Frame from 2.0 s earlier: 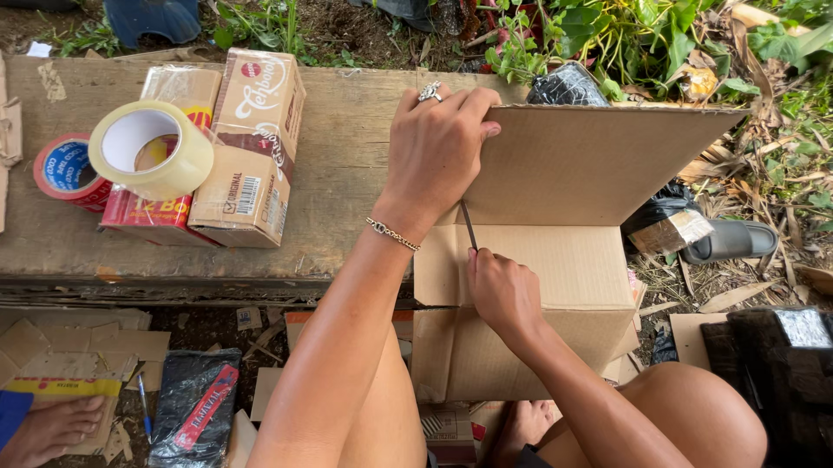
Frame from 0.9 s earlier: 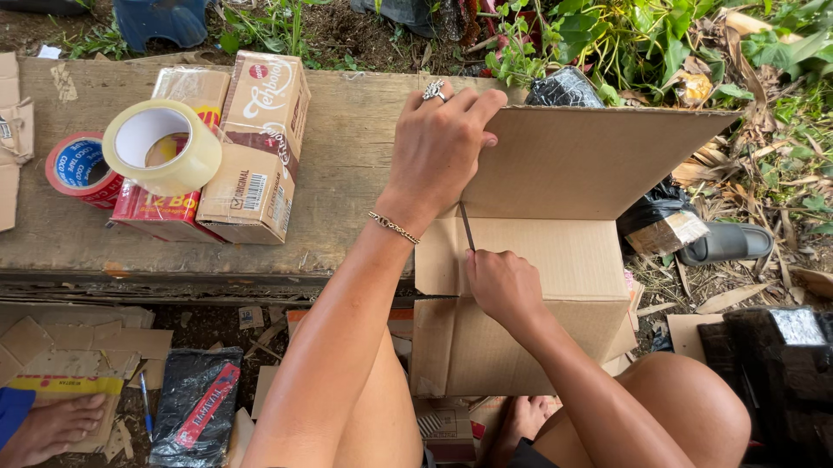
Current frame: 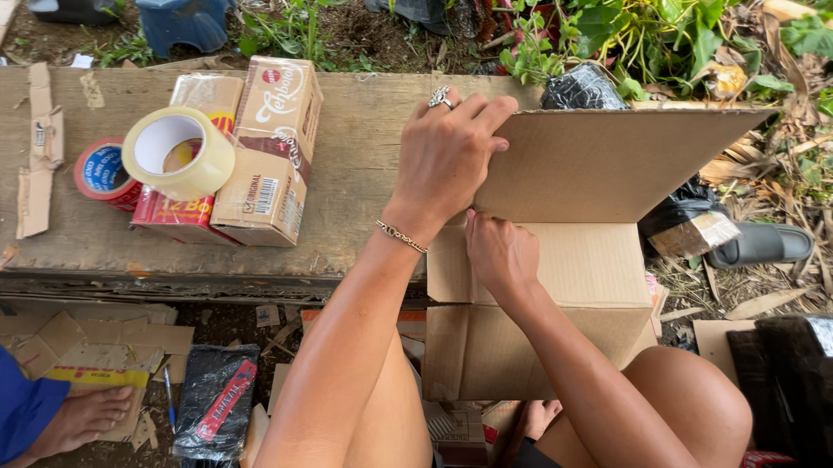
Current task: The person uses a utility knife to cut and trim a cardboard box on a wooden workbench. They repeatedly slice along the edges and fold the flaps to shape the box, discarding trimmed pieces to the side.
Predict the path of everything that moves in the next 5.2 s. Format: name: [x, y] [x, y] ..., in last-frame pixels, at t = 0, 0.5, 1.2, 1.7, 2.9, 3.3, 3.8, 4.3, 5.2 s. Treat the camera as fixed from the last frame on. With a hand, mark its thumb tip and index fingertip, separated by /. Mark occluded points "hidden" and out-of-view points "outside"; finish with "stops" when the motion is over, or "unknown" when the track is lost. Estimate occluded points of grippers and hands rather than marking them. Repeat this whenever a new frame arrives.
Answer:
brown cardboard box: [562, 251] [560, 261] [560, 257] [564, 268] [517, 236] [516, 236] [524, 234] [535, 240] [545, 246]
dark knife blade: [472, 209] [478, 235] [475, 224] [477, 232] hidden hidden hidden hidden hidden
left hand: [507, 143]/[510, 105] [508, 145]/[511, 107] [506, 148]/[511, 126] [514, 151]/[523, 125] [470, 132]/[468, 127] stops
right hand: [470, 215]/[484, 241] [480, 255]/[498, 284] [469, 227]/[485, 252] [475, 245]/[490, 269] [456, 248]/[457, 229] [459, 253]/[460, 246] [454, 247]/[457, 240] [451, 241]/[456, 237] [458, 237]/[461, 228]

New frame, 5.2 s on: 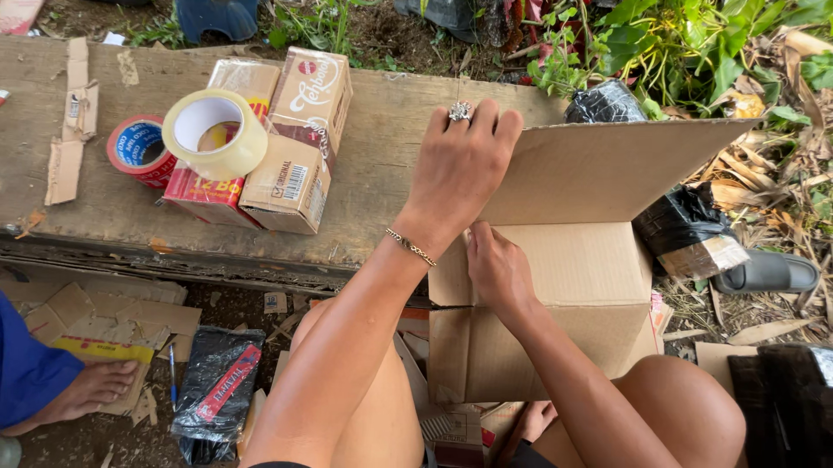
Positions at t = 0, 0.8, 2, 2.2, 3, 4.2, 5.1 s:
brown cardboard box: [562, 251] [557, 254] [553, 251] [573, 254] [566, 270] [572, 298] [547, 180]
dark knife blade: hidden [468, 241] [560, 215] [718, 139] [618, 122] [765, 189] [696, 202]
cardboard flap strip: hidden hidden [425, 263] [425, 263] [436, 317] hidden [505, 410]
left hand: [497, 139]/[498, 132] [495, 141]/[502, 131] [502, 166]/[513, 127] [505, 169]/[515, 130] [494, 187]/[464, 169] [509, 259]/[509, 260] [430, 192]/[410, 200]
right hand: [472, 240]/[475, 231] [478, 265]/[477, 258] [600, 242]/[592, 236] [740, 165]/[741, 172] [642, 148]/[643, 151] [774, 223]/[783, 222] [723, 212]/[729, 201]

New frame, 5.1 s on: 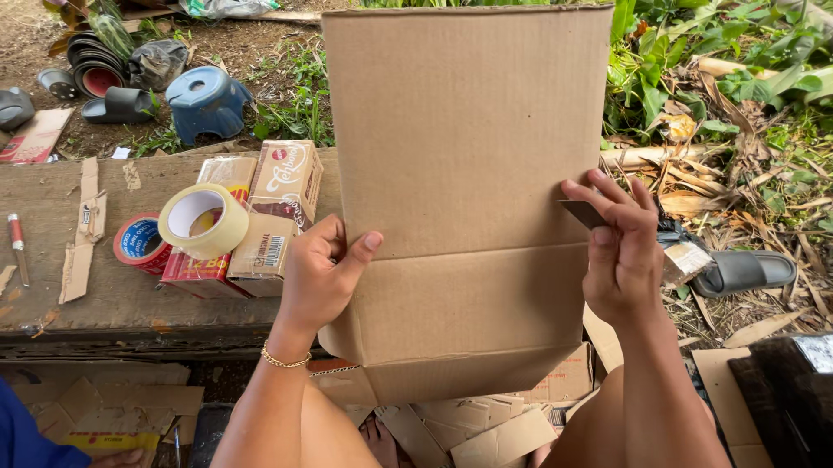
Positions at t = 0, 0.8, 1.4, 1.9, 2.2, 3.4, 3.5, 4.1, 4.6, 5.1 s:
brown cardboard box: [469, 214] [477, 218] [503, 218] [497, 214] [494, 214] [491, 271] [485, 273] [511, 282] [510, 290] [505, 281]
dark knife blade: [584, 214] [635, 154] [662, 143] [642, 151] [641, 154] [641, 172] [634, 174] [651, 182] [658, 192] [656, 181]
left hand: [380, 236]/[370, 246] [379, 263]/[352, 274] [382, 243]/[381, 249] [381, 226]/[371, 228] [377, 224]/[370, 231] [275, 204]/[275, 191] [253, 185]/[244, 175] [469, 175]/[429, 125] [454, 113]/[414, 133] [306, 61]/[289, 46]
right hand: [605, 219]/[606, 210] [641, 190]/[632, 191] [665, 184]/[658, 188] [645, 186]/[640, 187] [645, 190]/[641, 190] [660, 205]/[653, 203] [655, 207]/[648, 205] [677, 217]/[668, 218] [682, 229]/[674, 230] [684, 216]/[676, 221]

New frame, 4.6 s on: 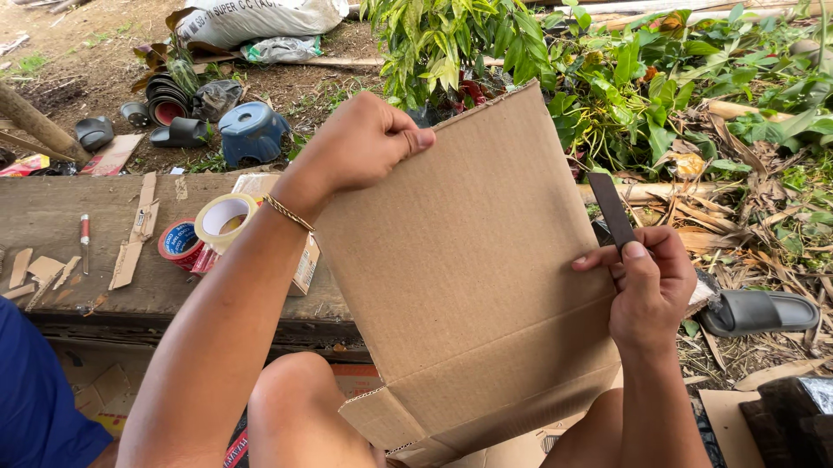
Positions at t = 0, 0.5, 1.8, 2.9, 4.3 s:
brown cardboard box: [479, 292] [482, 290] [431, 222] [430, 267] [452, 282]
dark knife blade: [613, 212] [614, 203] [613, 191] [467, 269] outside
left hand: [432, 140]/[400, 156] [319, 98]/[307, 87] [329, 235]/[321, 222] [353, 239]/[350, 232] [379, 247]/[368, 241]
right hand: [635, 245]/[628, 246] [640, 235]/[633, 239] [620, 219]/[610, 219] [483, 283]/[484, 283] outside

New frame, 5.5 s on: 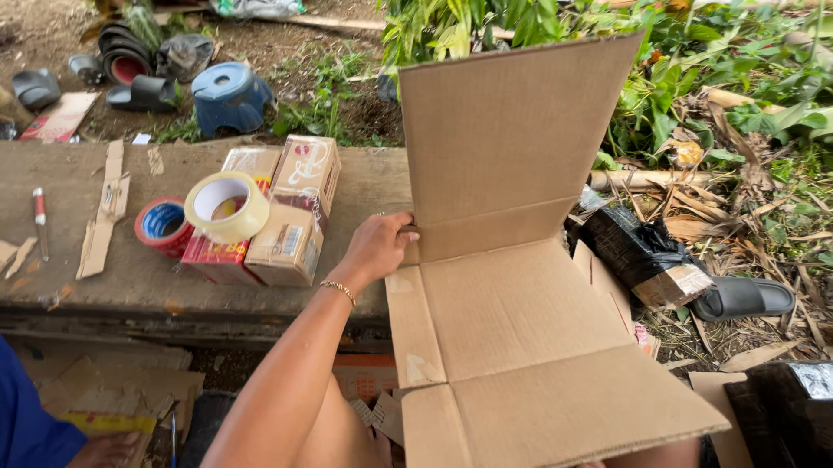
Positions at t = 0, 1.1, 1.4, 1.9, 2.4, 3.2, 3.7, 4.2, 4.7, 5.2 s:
brown cardboard box: [501, 266] [499, 261] [476, 254] [466, 281] [466, 284] [461, 273] [466, 281] [481, 281] [474, 262] [461, 257]
dark knife blade: hidden [429, 203] [416, 195] [429, 184] [401, 218] [377, 222] [397, 229] [419, 246] [449, 268] [455, 276]
left hand: [414, 232]/[416, 220] [395, 250]/[394, 235] [378, 245]/[375, 236] [380, 255]/[379, 249] [367, 246]/[364, 236] [364, 253]/[361, 248] [372, 251]/[370, 245] [375, 257]/[373, 255] [369, 230]/[366, 226] [365, 233]/[357, 229]
right hand: [584, 431]/[591, 444] [454, 217]/[458, 209] [439, 201]/[446, 196] [449, 191]/[454, 188] [420, 235]/[421, 230] [385, 243]/[406, 254] [403, 258]/[414, 261] [437, 272]/[443, 277] [476, 292]/[481, 293] [474, 296]/[481, 297]

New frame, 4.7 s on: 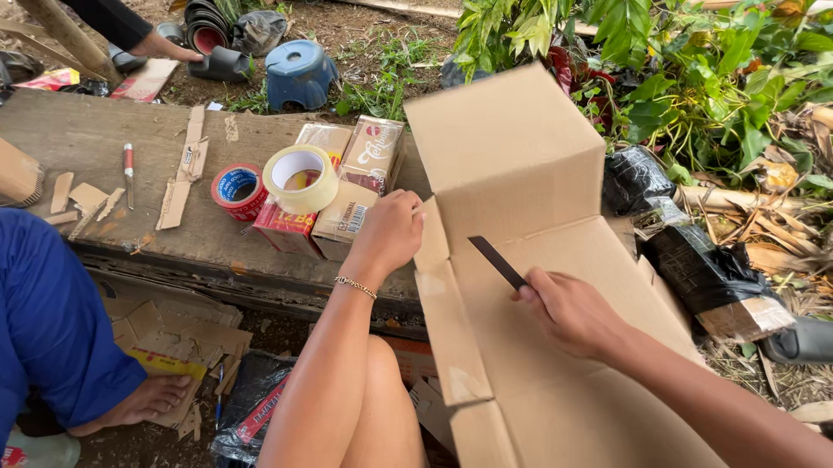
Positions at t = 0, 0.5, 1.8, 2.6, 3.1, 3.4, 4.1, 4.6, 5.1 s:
brown cardboard box: [527, 260] [512, 254] [505, 245] [512, 245] [511, 238] [513, 239] [512, 239] [508, 238] [514, 235]
dark knife blade: [500, 264] [505, 272] [501, 275] [433, 197] [436, 192] [429, 182] [436, 206] [440, 212] [431, 183]
left hand: [423, 215]/[419, 211] [417, 218]/[409, 213] [417, 212]/[412, 204] [412, 221]/[411, 218] [409, 219]/[413, 218] [402, 224]/[411, 220] [411, 214]/[409, 213] [413, 203]/[417, 195] [412, 213]/[418, 215]
right hand: [527, 291]/[531, 293] [524, 295]/[529, 297] [525, 287]/[522, 295] [444, 221]/[457, 233] [438, 223]/[450, 233] [437, 213]/[449, 220] [441, 236]/[452, 241] [446, 239]/[455, 248] [438, 212]/[453, 227]

